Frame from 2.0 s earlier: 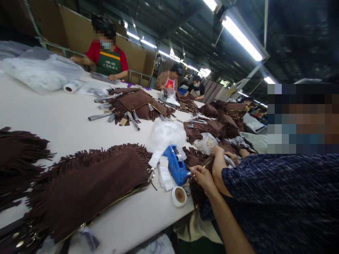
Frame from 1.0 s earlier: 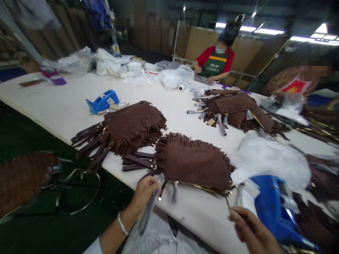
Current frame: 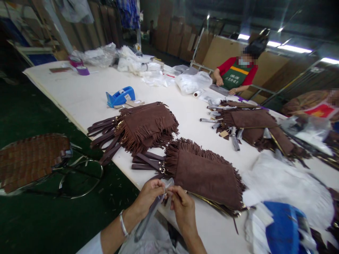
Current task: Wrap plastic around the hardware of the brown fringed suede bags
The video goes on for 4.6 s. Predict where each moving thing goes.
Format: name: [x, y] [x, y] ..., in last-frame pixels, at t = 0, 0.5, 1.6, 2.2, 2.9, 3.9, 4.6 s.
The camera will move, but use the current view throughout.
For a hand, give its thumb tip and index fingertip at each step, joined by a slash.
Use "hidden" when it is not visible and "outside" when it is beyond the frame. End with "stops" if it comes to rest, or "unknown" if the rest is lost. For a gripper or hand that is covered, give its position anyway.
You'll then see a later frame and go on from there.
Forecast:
long clear plastic sleeve: [150, 212] [147, 212] [144, 211] [146, 213] [149, 214] [159, 207] [157, 218]
left hand: [167, 189]/[165, 189] [166, 190]/[165, 189] [164, 190]/[165, 189] [162, 195]/[165, 191] [167, 190]/[163, 195] [165, 190]/[164, 193] [166, 193]/[164, 195]
right hand: [171, 192]/[167, 192] [173, 194]/[169, 194] [168, 191]/[165, 191] [168, 192]/[163, 191] [169, 194]/[171, 185] [169, 194]/[174, 187] [171, 197]/[174, 190]

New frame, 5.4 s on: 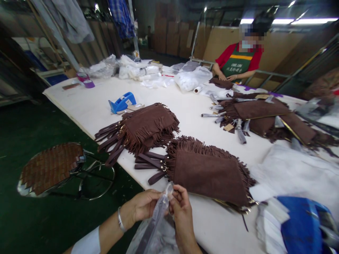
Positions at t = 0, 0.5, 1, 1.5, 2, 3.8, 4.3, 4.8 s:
brown fringed suede bag: [208, 174] [209, 175] [208, 175] [208, 174] [208, 175] [207, 176] [287, 151] hidden
long clear plastic sleeve: [155, 219] [153, 221] [153, 219] [150, 218] [154, 217] hidden [244, 179] hidden
right hand: [172, 195]/[176, 189] [170, 196]/[174, 188] [170, 197]/[173, 188] [173, 198]/[171, 191] [172, 205]/[169, 200] [217, 187]/[210, 191] outside/[333, 154] [325, 153]/[312, 152]

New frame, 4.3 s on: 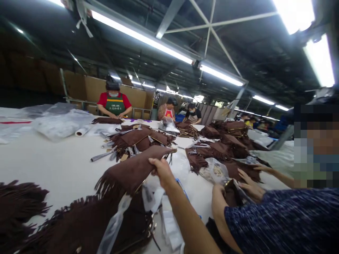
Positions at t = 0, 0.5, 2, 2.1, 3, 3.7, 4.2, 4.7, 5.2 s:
brown fringed suede bag: [90, 227] [90, 227] outside [92, 252] [92, 241] [97, 242] stops
small clear plastic wrap: hidden hidden hidden hidden hidden [169, 227] [168, 228] [165, 221] outside
right hand: [152, 156]/[151, 160] [154, 158]/[154, 158] outside outside outside [174, 229]/[173, 233] [170, 228]/[173, 234] [170, 229]/[169, 234] outside

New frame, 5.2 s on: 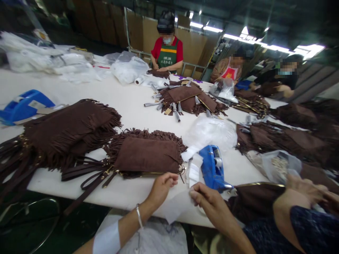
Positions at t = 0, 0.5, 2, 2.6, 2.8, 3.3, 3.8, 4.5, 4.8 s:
small clear plastic wrap: [176, 206] [135, 195] [86, 202] [95, 197] [98, 189] [105, 191] [110, 182] stops
left hand: [174, 179]/[180, 176] [134, 197]/[129, 201] [82, 209]/[83, 215] [93, 197]/[95, 204] [97, 192]/[103, 197] [104, 188]/[110, 188] [107, 181]/[113, 178] [109, 171]/[116, 171] [109, 170]/[113, 172]
right hand: [192, 194]/[193, 203] [141, 187]/[143, 189] [100, 182]/[104, 191] [103, 183]/[109, 190] [104, 182]/[108, 188] [111, 183]/[113, 189] [119, 174]/[118, 180] [118, 173]/[118, 176] [118, 173]/[119, 175]

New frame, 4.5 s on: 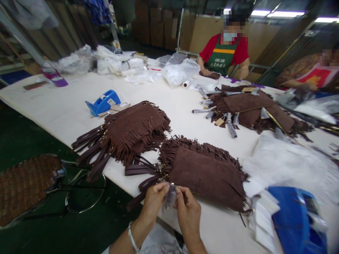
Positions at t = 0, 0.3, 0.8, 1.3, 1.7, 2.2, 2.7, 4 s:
left hand: [170, 186]/[172, 185] [169, 184]/[170, 186] [171, 186]/[172, 187] [172, 184]/[171, 187] [173, 185]/[171, 187] [172, 185]/[169, 189] [169, 186]/[170, 188] [169, 189]/[170, 192]

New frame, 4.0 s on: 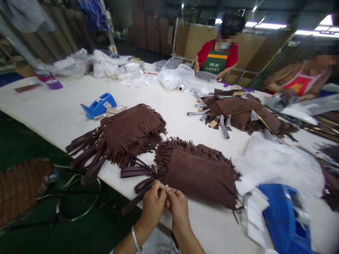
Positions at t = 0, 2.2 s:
right hand: [168, 189]/[167, 193] [176, 182]/[174, 183]

